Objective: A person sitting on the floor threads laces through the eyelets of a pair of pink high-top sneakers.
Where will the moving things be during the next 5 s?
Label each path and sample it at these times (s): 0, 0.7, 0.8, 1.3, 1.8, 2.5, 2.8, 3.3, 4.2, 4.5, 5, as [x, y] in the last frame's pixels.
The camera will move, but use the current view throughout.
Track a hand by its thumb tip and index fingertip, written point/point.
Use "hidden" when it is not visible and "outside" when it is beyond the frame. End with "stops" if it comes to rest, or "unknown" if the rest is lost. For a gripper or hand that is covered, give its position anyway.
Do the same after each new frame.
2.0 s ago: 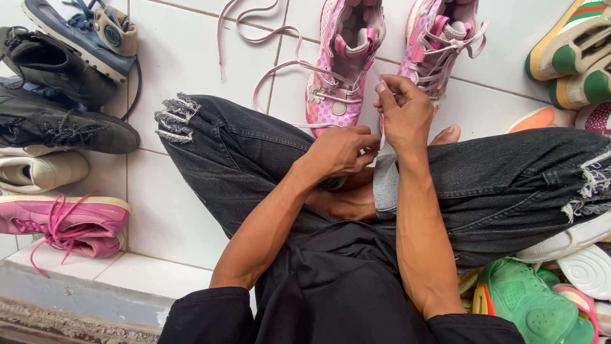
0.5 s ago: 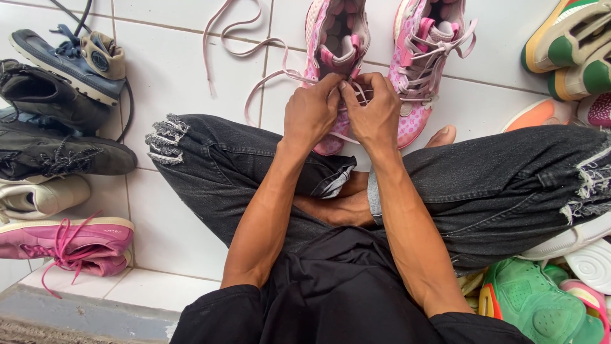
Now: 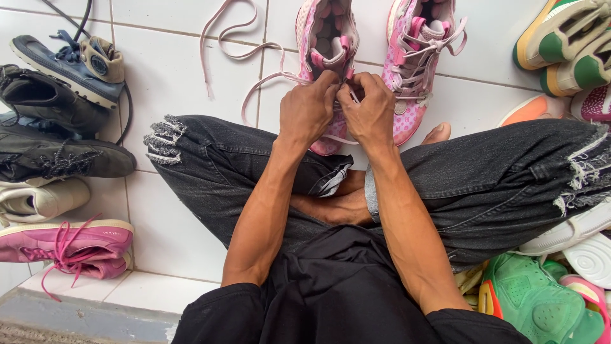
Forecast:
pale pink shoelace: [304, 79] [313, 77] [314, 74] [316, 92] [311, 89] [300, 78] [314, 95] [325, 96] [301, 80] [309, 89] [328, 97]
left hand: [332, 88]/[337, 84] [282, 58]/[279, 55] [285, 59]/[283, 55] [289, 69]/[289, 64] [307, 100]/[296, 80] [185, 62]/[193, 65] [295, 71]/[292, 66] [324, 99]/[315, 101] [248, 73]/[249, 76] [295, 80]/[293, 65] [319, 94]/[317, 81]
right hand: [345, 87]/[350, 87] [345, 85]/[350, 89] [346, 85]/[350, 88] [347, 84]/[349, 88] [344, 86]/[347, 84] [345, 85]/[347, 87] [345, 84]/[348, 86] [345, 86]/[349, 85] [345, 83]/[347, 94] [349, 99]/[358, 85] [362, 85]/[363, 84]

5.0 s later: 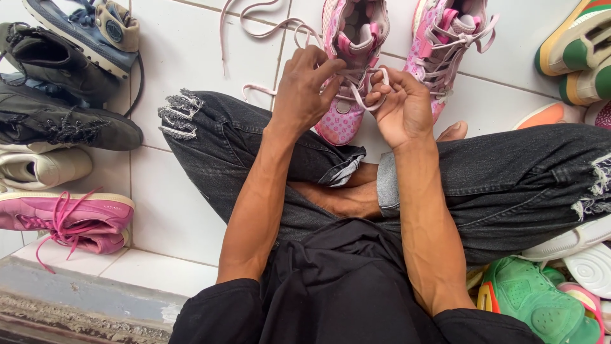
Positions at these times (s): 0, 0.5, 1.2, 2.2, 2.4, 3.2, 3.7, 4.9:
pale pink shoelace: [351, 82] [363, 82] [361, 75] [354, 83] [351, 80] [352, 84] [350, 83] [335, 72]
left hand: [342, 78]/[342, 65] [361, 94]/[372, 75] [337, 71]/[345, 45] [339, 66]/[339, 63] [325, 63]/[326, 65] [339, 65]/[327, 89] [339, 69]/[330, 82] [306, 63]/[301, 68]
right hand: [387, 72]/[387, 72] [409, 71]/[405, 50] [415, 66]/[427, 54] [396, 79]/[402, 69] [391, 81]/[398, 73] [376, 75]/[376, 71] [371, 75]/[371, 69] [362, 72]/[367, 73]

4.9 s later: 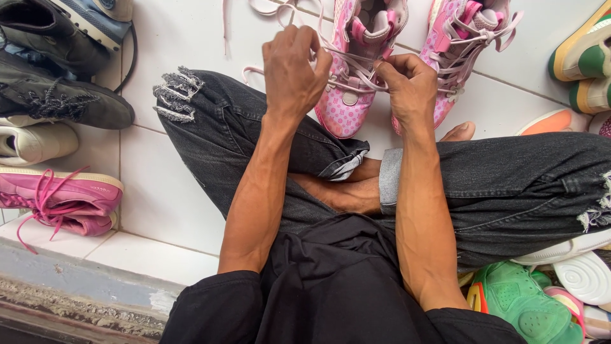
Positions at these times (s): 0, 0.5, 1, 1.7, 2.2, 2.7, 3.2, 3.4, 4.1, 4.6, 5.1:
pale pink shoelace: [348, 61] [337, 50] [331, 46] [348, 62] [343, 63] [334, 63] [299, 61] [283, 61] [326, 75] [322, 81] [331, 82]
left hand: [318, 49]/[313, 54] [292, 36]/[292, 44] [270, 30]/[269, 38] [333, 53]/[333, 52] [324, 70]/[322, 76] [303, 36]/[306, 33] [267, 32]/[264, 11] [185, 28]/[163, 6] [322, 70]/[330, 64] [324, 71]/[329, 78] [325, 78]/[349, 57]
right hand: [376, 63]/[381, 65] [378, 61]/[383, 62] [383, 67]/[384, 63] [377, 63]/[385, 65] [378, 62]/[384, 65] [375, 60]/[379, 71] [334, 91]/[333, 64] [336, 92]/[331, 80] [328, 91]/[326, 80] [330, 103]/[318, 85] [333, 92]/[324, 86]

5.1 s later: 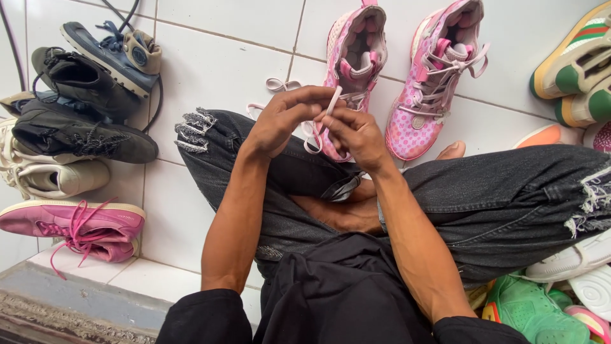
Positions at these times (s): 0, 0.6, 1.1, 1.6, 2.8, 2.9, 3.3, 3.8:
left hand: [316, 107]/[335, 89] [317, 86]/[323, 84] [325, 104]/[335, 99] [313, 83]/[311, 90] [324, 86]/[326, 87] [329, 83]/[323, 89] [337, 84]/[327, 89] [332, 84]/[324, 95]
right hand: [326, 119]/[318, 115] [305, 128]/[300, 124] [334, 103]/[333, 99] [345, 94]/[343, 83] [342, 88]/[339, 88] [344, 89]/[342, 92] [350, 87]/[351, 100] [366, 92]/[367, 104]

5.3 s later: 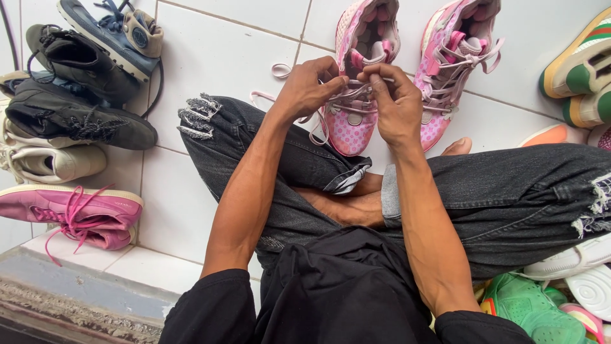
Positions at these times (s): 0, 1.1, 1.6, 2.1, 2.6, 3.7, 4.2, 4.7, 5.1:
pale pink shoelace: [347, 92] [362, 87] [373, 97] [370, 85] [377, 90] [365, 85] stops
left hand: [347, 79]/[337, 86] [343, 78]/[338, 85] [342, 77]/[337, 86] [343, 76]/[337, 86] [341, 76]/[336, 84] [307, 97]/[317, 68] [321, 95]/[323, 72] [328, 94]/[331, 71] [329, 77]/[328, 60]
right hand: [371, 77]/[366, 70] [394, 92]/[398, 103] [407, 73]/[419, 88] [407, 83]/[404, 101] [438, 56]/[450, 65] [396, 84]/[400, 94] [411, 86]/[411, 89] [417, 76]/[407, 80] [397, 72]/[407, 76]

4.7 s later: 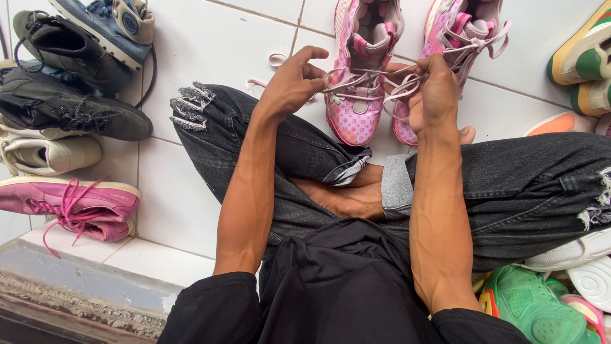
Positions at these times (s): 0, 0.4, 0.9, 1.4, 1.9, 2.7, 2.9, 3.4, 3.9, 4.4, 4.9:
pale pink shoelace: [368, 75] [363, 75] [344, 78] [345, 70] [345, 72] [355, 73] [357, 72] [358, 75] [366, 69] [379, 73] [381, 71]
left hand: [327, 82]/[330, 58] [327, 64]/[326, 45] [341, 77]/[343, 59] [338, 61]/[341, 49] [334, 56]/[338, 58] [333, 72]/[339, 68] [344, 61]/[341, 63] [339, 67]/[341, 62] [339, 69]/[343, 62] [356, 60]/[345, 63] [345, 57]/[341, 63]
right hand: [420, 62]/[410, 66] [399, 58]/[409, 63] [344, 80]/[349, 75] [352, 76]/[353, 77] [361, 70]/[359, 70] [390, 75]/[393, 80] [398, 75]/[399, 81] [378, 66]/[397, 57] [397, 68]/[402, 78] [422, 61]/[421, 59] [429, 37]/[436, 46]

